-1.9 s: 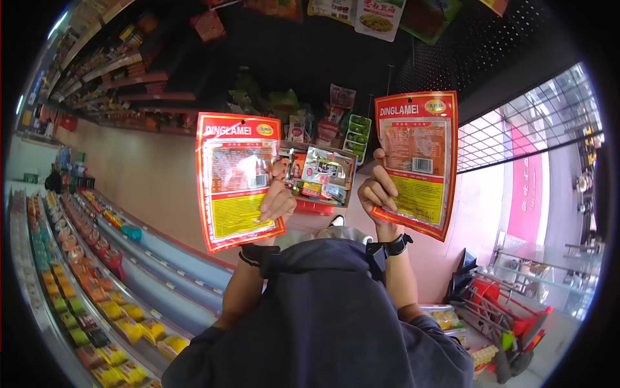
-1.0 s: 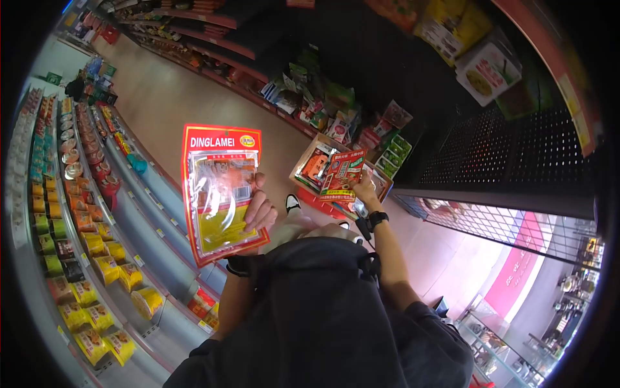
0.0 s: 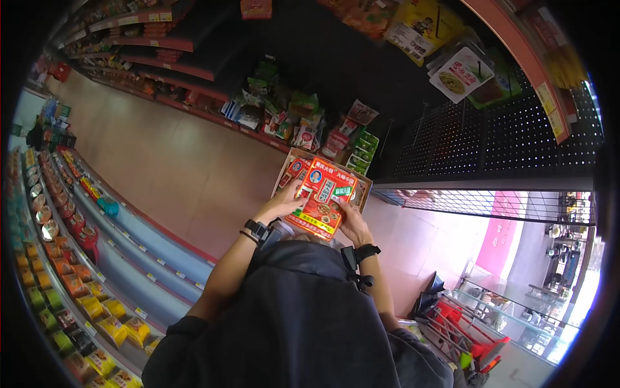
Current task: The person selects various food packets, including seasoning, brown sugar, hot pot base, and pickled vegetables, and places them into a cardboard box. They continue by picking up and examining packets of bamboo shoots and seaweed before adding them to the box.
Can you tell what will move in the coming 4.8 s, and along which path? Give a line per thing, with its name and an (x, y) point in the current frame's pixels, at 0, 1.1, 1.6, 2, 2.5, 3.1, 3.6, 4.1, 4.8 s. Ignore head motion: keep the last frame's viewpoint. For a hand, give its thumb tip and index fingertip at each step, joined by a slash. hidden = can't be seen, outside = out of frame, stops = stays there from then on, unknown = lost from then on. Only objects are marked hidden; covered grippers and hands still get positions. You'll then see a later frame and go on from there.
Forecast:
red hot pot base packet: (323, 198) (339, 193) (339, 191) (341, 192) (346, 193) stops
left hand: (308, 200)/(302, 184) (302, 213)/(303, 210) (317, 214)/(318, 212) (327, 215)/(329, 213) (300, 208)/(307, 204) (268, 162)/(279, 163) (295, 157)/(306, 159) (297, 120)/(307, 127) unknown
right hand: (340, 200)/(333, 194) (355, 201)/(360, 193) (332, 208)/(328, 194) (340, 211)/(336, 195) (334, 213)/(334, 194) (309, 215)/(309, 208) (342, 204)/(339, 196) (327, 179)/(323, 172) (254, 110)/(249, 111)

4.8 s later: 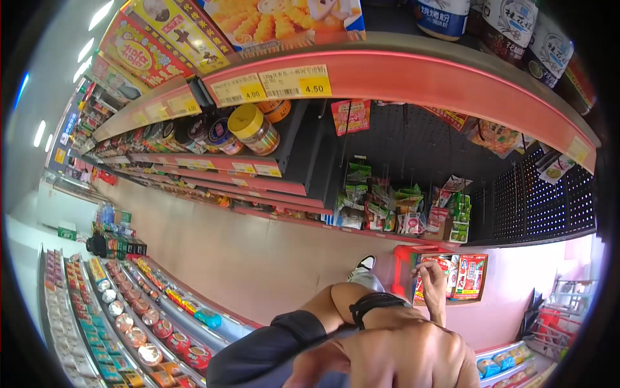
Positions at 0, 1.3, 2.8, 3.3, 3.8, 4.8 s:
clear packet of orange bamboo shoots: (496, 136) (496, 136) (496, 136) (496, 136) (506, 129) (516, 185)
red hot pot base packet: (448, 116) (448, 116) (447, 97) (458, 102) stops
left hand: outside (300, 170)/(328, 211) (435, 110)/(436, 110) (481, 157)/(471, 130) (496, 132)/(486, 120) (512, 194)/(505, 186)
right hand: (423, 268)/(418, 269) (409, 250)/(405, 251) (459, 279)/(454, 276) (456, 270)/(451, 269) (463, 289)/(458, 287) (466, 286)/(461, 284)

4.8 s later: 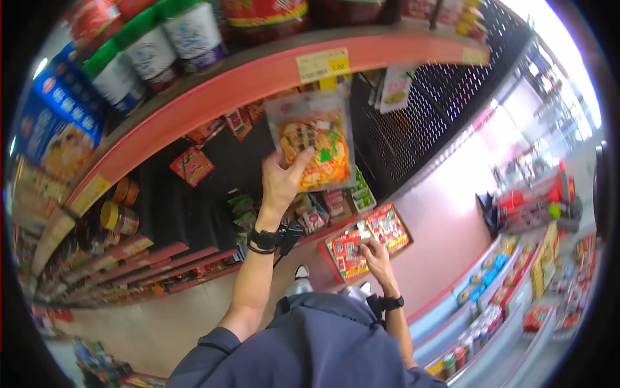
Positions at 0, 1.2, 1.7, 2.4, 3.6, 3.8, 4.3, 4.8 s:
clear packet of orange bamboo shoots: (313, 141) (367, 271) (354, 276) (401, 239) (425, 214) (397, 246) (367, 249) (369, 242)
clear packet of orange bamboo shoots: hidden hidden hidden (294, 290) (287, 296) (283, 304) (287, 302) (323, 277)
left hand: (310, 151)/(308, 148) (354, 290)/(339, 280) (333, 286)/(332, 281) (306, 308)/(323, 295) (321, 309)/(338, 298) (311, 315)/(330, 303) (315, 316)/(331, 302) (339, 296)/(336, 288)
right hand: (363, 245)/(357, 246) (383, 278)/(377, 269) (373, 283)/(366, 278) (413, 247)/(406, 258) (432, 222)/(425, 223) (407, 246)/(403, 248) (378, 263)/(375, 268) (362, 280)/(352, 281)

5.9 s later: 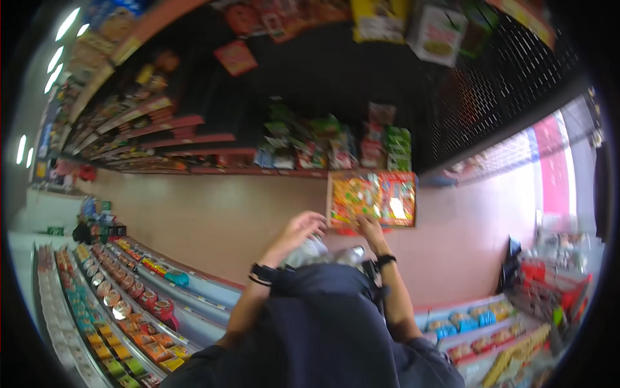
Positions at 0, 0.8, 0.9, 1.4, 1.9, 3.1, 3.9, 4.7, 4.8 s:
brown and orange seasoning packet: (241, 21) (241, 21) (241, 21) (241, 21) (241, 21) (241, 21) (231, 35) (228, 80) (238, 81)
left hand: (318, 223)/(324, 219) (285, 131)/(293, 135) (287, 132)/(294, 136) (276, 150)/(282, 153) (312, 162)/(318, 165) (239, 82)/(246, 77) (222, 33)/(228, 33) (270, 30)/(263, 22) (279, 23)/(278, 15)
right hand: (359, 215)/(354, 218) (352, 228)/(353, 227) (349, 228)/(354, 228) (362, 228)/(362, 229) (367, 231)/(368, 230) (334, 170)/(330, 171) (249, 37)/(261, 32) (252, 99)/(266, 85) (263, 105)/(279, 88)

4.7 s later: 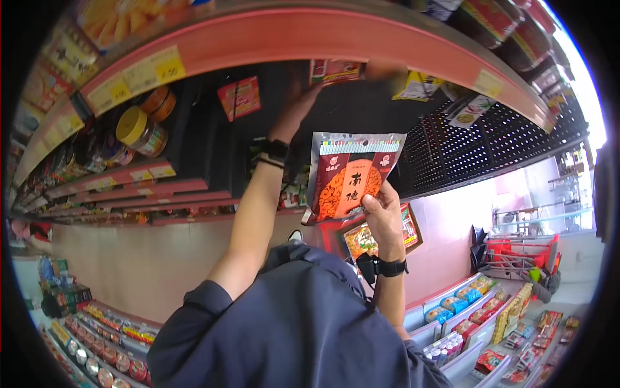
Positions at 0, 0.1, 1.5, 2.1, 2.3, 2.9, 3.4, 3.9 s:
brown and orange seasoning packet: (351, 178) (372, 183) (476, 272) (396, 257) (387, 262) stops
red hot pot base packet: (336, 71) (335, 76) (362, 247) (355, 267) (357, 256) (369, 257) (374, 232) (374, 231)
left hand: (319, 79)/(305, 65) (327, 72)/(320, 57) (381, 282)/(381, 272) (380, 297)/(378, 285) (386, 288)/(384, 275) (385, 271)/(378, 252) (387, 272)/(387, 264) (384, 269)/(383, 263)
right hand: (365, 196)/(361, 172) (380, 204)/(378, 178) (470, 274)/(467, 267) (391, 257)/(392, 246) (385, 251)/(388, 243) (394, 268)/(387, 260) (388, 254)/(386, 254) (390, 254)/(385, 253)

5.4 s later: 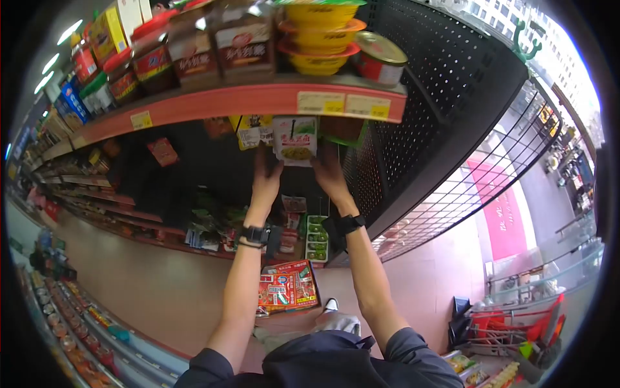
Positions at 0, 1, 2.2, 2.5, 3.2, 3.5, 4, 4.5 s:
stack of white and green vegetable packets: (295, 141) (303, 168) (309, 171) (306, 173) (274, 295) (239, 309) (213, 320) (238, 315)
white and green vegetable packet: hidden hidden hidden hidden hidden (272, 277) (302, 283) hidden
left hand: (280, 165)/(265, 147) (294, 177)/(279, 167) (301, 182)/(283, 163) (300, 187)/(282, 170) (261, 299)/(262, 288) (239, 311)/(233, 299) (209, 325)/(207, 316) (235, 318)/(232, 306)
right hand: (311, 159)/(319, 145) (318, 177)/(314, 169) (322, 177)/(322, 163) (319, 181)/(317, 169) (290, 287)/(288, 285) (280, 267)/(282, 270) (312, 280)/(312, 283) (252, 310)/(250, 298)

